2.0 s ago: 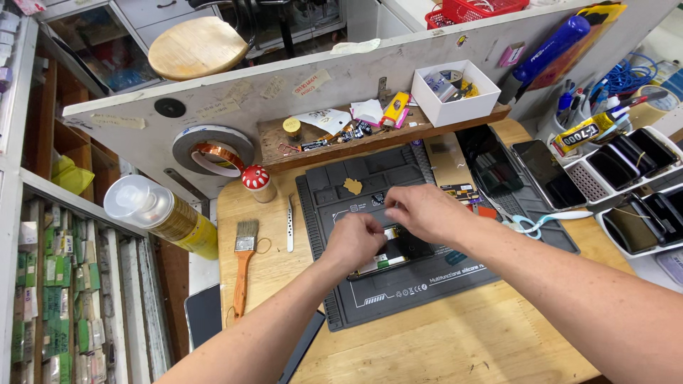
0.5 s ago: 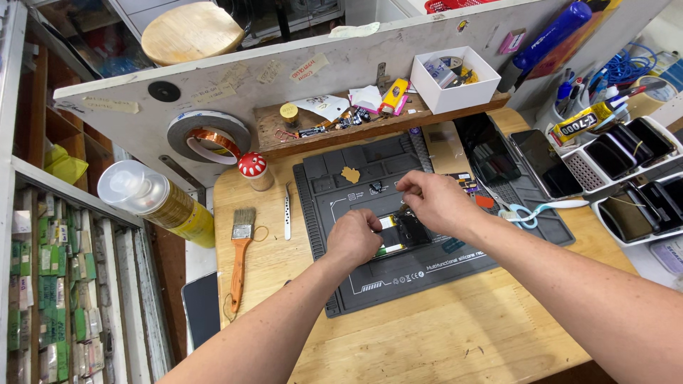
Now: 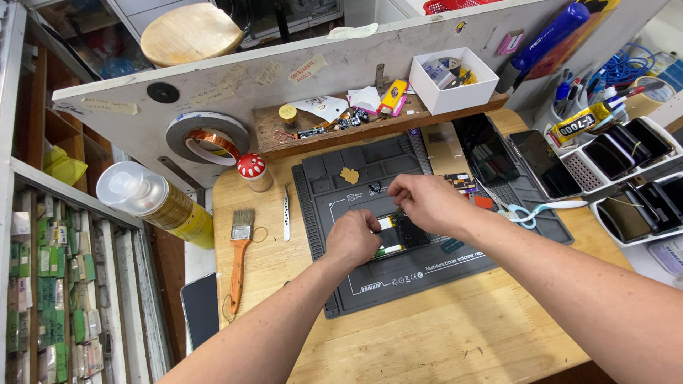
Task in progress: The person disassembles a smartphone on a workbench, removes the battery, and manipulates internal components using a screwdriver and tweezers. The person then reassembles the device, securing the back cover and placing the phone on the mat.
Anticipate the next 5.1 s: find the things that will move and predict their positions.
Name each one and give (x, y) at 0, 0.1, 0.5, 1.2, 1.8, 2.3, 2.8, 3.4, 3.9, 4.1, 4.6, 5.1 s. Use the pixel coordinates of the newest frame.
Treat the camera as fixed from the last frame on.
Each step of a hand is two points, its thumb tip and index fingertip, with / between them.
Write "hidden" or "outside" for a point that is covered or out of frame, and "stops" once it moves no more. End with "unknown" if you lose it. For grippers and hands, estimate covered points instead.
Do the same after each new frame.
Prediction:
opened smartphone with exposed battery: (391, 236) (390, 235) (391, 237) (391, 239) (390, 235) (384, 238) (384, 238) (393, 233) (397, 218) (399, 203) (395, 205) (389, 233)
small precision screwdriver: (399, 204) (398, 202) hidden hidden (400, 199) (411, 196) (463, 216) (447, 220) hidden hidden hidden (450, 219)
left hand: (378, 244)/(376, 231) (377, 244)/(376, 231) (376, 242)/(377, 230) (378, 241)/(378, 229) (380, 237)/(375, 226) (377, 219)/(377, 215) (320, 185)/(318, 183) (390, 260)/(382, 221) (397, 248)/(379, 200) (404, 236)/(373, 184) (394, 238)/(370, 186) (387, 260)/(375, 213)
right hand: (402, 200)/(392, 193) (400, 199)/(389, 193) (393, 209)/(386, 197) (386, 196)/(379, 191) (406, 196)/(392, 184) (406, 193)/(402, 182) (463, 211)/(462, 207) (451, 225)/(458, 227) (443, 202)/(434, 197) (452, 186)/(429, 192) (455, 182)/(438, 193) (452, 230)/(461, 227)

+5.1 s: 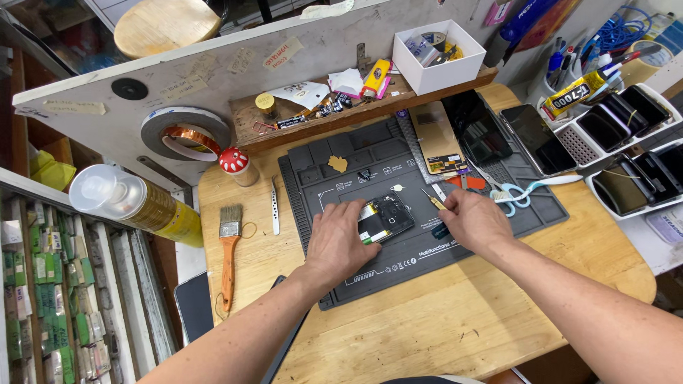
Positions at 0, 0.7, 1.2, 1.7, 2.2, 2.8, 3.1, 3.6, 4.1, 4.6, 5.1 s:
opened smartphone with exposed battery: (376, 222) (375, 225) (365, 229) (360, 232) (359, 237) (372, 229) (367, 236) (358, 238) (362, 233) stops
small precision screwdriver: (439, 204) (393, 193) (350, 205) (347, 208) hidden hidden hidden hidden (339, 206) (353, 208) (354, 203)
left hand: (375, 249)/(361, 202) (316, 216)/(319, 209) (334, 227)/(335, 213) (332, 230)/(333, 215) (335, 232)/(338, 216) (337, 221)/(335, 216) stops
right hand: (441, 215)/(450, 211) (396, 180)/(396, 189) (353, 196)/(350, 182) (350, 200)/(349, 188) (320, 203)/(336, 202) (328, 202)/(313, 205) (321, 201)/(306, 200) (334, 200)/(323, 194) (342, 204)/(332, 194) (354, 208)/(347, 193) (352, 202)/(347, 187)

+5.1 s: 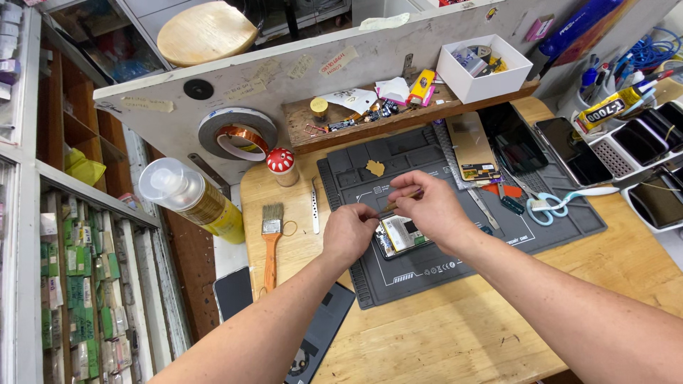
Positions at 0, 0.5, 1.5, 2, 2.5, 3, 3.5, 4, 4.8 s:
small precision screwdriver: (398, 203) (411, 210) (380, 217) (379, 216) (379, 215) (379, 215) (381, 212) (381, 213) (388, 214)
left hand: (375, 222)/(375, 219) (340, 179)/(344, 173) (377, 236)/(374, 220) stops
right hand: (396, 201)/(391, 187) (409, 209)/(404, 196) (386, 208)/(379, 200) (379, 205)/(375, 199) (369, 214)/(359, 213) (379, 208)/(376, 193) (381, 206)/(380, 194) (385, 208)/(382, 197) (391, 210)/(389, 202)

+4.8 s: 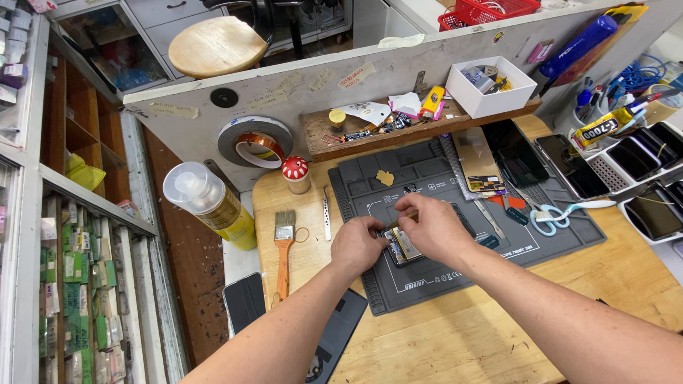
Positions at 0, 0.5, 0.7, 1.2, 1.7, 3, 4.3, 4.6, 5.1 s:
opened smartphone with exposed battery: (412, 242) (412, 242) (412, 242) (414, 244) (427, 236) (421, 238) (416, 240) (422, 238) (422, 238)
small precision screwdriver: (398, 221) (399, 221) (399, 220) hidden hidden (385, 225) (395, 214) (428, 199) (425, 226)
left hand: (388, 244)/(382, 229) (390, 245)/(382, 229) (390, 246)/(382, 229) (385, 244)/(385, 230) (389, 239)/(380, 229) (385, 243)/(382, 228) (381, 231)/(378, 227) (363, 193)/(360, 193) (377, 229)/(377, 216)
right hand: (402, 216)/(399, 209) (402, 217)/(399, 207) (402, 217)/(398, 208) (381, 223)/(394, 219) (380, 221)/(363, 213) (386, 214)/(377, 208) (400, 214)/(389, 201) (425, 197)/(423, 186) (420, 221)/(421, 213)

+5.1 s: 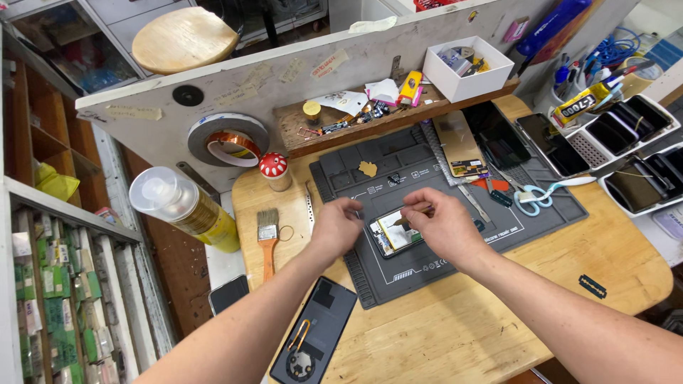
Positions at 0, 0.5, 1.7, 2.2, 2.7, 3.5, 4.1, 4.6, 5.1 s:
small precision screwdriver: (409, 217) (391, 223) hidden (372, 227) (380, 221) (384, 224) (380, 225) (375, 225) (387, 229)
left hand: (361, 222)/(361, 208) (372, 242)/(365, 223) (372, 245)/(366, 225) (370, 247)/(366, 229) (366, 242)/(369, 229) (368, 244)/(370, 230) stops
right hand: (404, 211)/(404, 204) (391, 221)/(389, 210) (371, 214)/(363, 218) (381, 217)/(372, 215) (389, 221)/(380, 214) (391, 222)/(385, 210) (375, 235)/(378, 224) (379, 221)/(373, 211) (388, 229)/(385, 220)

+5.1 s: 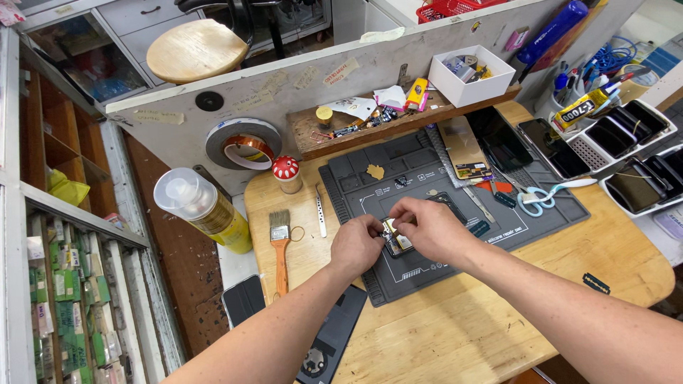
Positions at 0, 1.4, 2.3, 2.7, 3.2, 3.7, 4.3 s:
opened smartphone with exposed battery: (410, 231) (433, 220) (407, 234) (415, 229) stops
small precision screwdriver: (397, 226) hidden (400, 228) (413, 224) (438, 224) (418, 239) (415, 245)
left hand: (381, 241)/(380, 230) (393, 247)/(380, 234) (382, 249)/(381, 238) (387, 241)/(386, 238) (331, 186)/(339, 178) (392, 259)/(368, 217) (395, 260)/(373, 221)
right hand: (398, 226)/(394, 217) (387, 227)/(372, 225) (400, 227)/(399, 219) (411, 221)/(407, 217) (435, 224)/(428, 221) (417, 241)/(412, 234) (416, 242)/(414, 237)

